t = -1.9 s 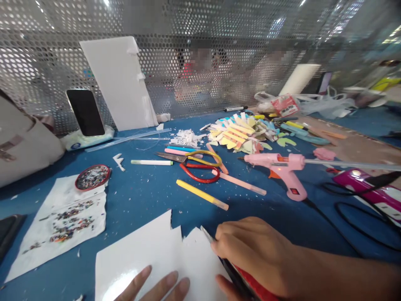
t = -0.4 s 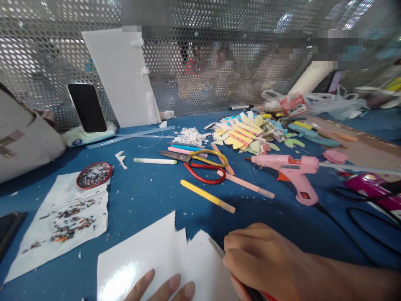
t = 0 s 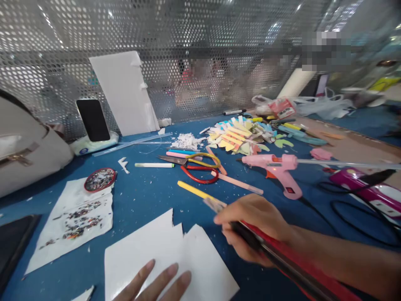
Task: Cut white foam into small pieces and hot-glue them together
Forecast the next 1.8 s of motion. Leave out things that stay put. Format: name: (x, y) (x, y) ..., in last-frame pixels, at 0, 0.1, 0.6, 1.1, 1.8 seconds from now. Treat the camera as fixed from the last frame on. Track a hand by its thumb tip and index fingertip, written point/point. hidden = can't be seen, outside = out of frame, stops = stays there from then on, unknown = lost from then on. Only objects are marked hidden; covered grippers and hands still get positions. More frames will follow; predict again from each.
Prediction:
red utility knife: (256, 254) (262, 249) (253, 249) (284, 266) (248, 296)
notched white foam sheet: hidden hidden (174, 275) outside hidden

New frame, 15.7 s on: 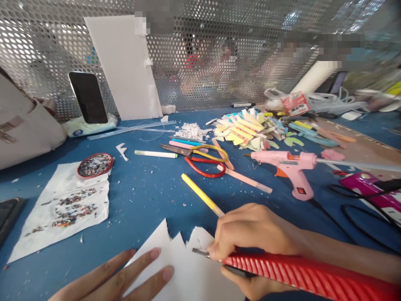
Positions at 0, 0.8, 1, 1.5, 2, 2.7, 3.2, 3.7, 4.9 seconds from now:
red utility knife: (288, 272) (290, 240) (276, 193) (242, 200) (240, 234) stops
right hand: (225, 259)/(224, 264) (233, 263)/(225, 250) (247, 213)/(255, 230) (230, 187)/(243, 187) outside/(200, 259) outside/(174, 270) outside/(176, 282) outside/(176, 286) outside/(183, 290)

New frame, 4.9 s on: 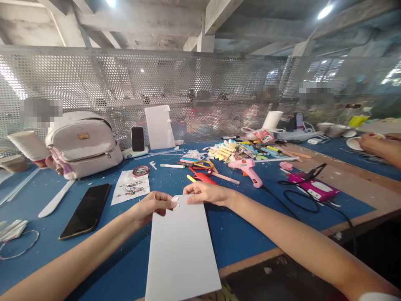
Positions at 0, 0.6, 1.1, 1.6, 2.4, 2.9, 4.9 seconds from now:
red utility knife: (204, 178) (204, 178) (204, 178) (204, 178) (210, 181) (204, 157) hidden
notched white foam sheet: (180, 247) (185, 211) (198, 118) (191, 136) stops
small jagged white foam piece: (175, 201) (172, 197) (170, 194) (171, 195) (181, 213) (179, 218) hidden
left hand: (180, 205)/(175, 209) (174, 200)/(172, 201) (174, 197)/(175, 192) (175, 195)/(175, 193) (183, 213)/(177, 209) (172, 220)/(175, 217) unknown
right hand: (184, 204)/(188, 202) (194, 178)/(191, 178) (203, 127)/(204, 127) (197, 126)/(199, 126) (207, 181)/(210, 179) (208, 170)/(209, 169) unknown

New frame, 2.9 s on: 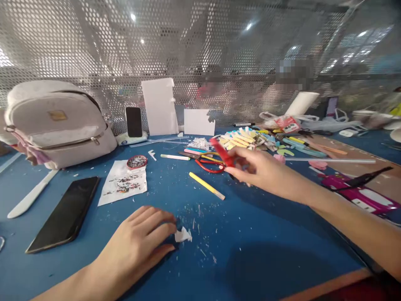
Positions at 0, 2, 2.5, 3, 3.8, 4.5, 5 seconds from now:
red utility knife: (223, 154) hidden (229, 208) (233, 202) (243, 194) (240, 203) (237, 199)
tiny white foam bit: hidden (196, 284) (189, 231) (183, 208) hidden hidden hidden

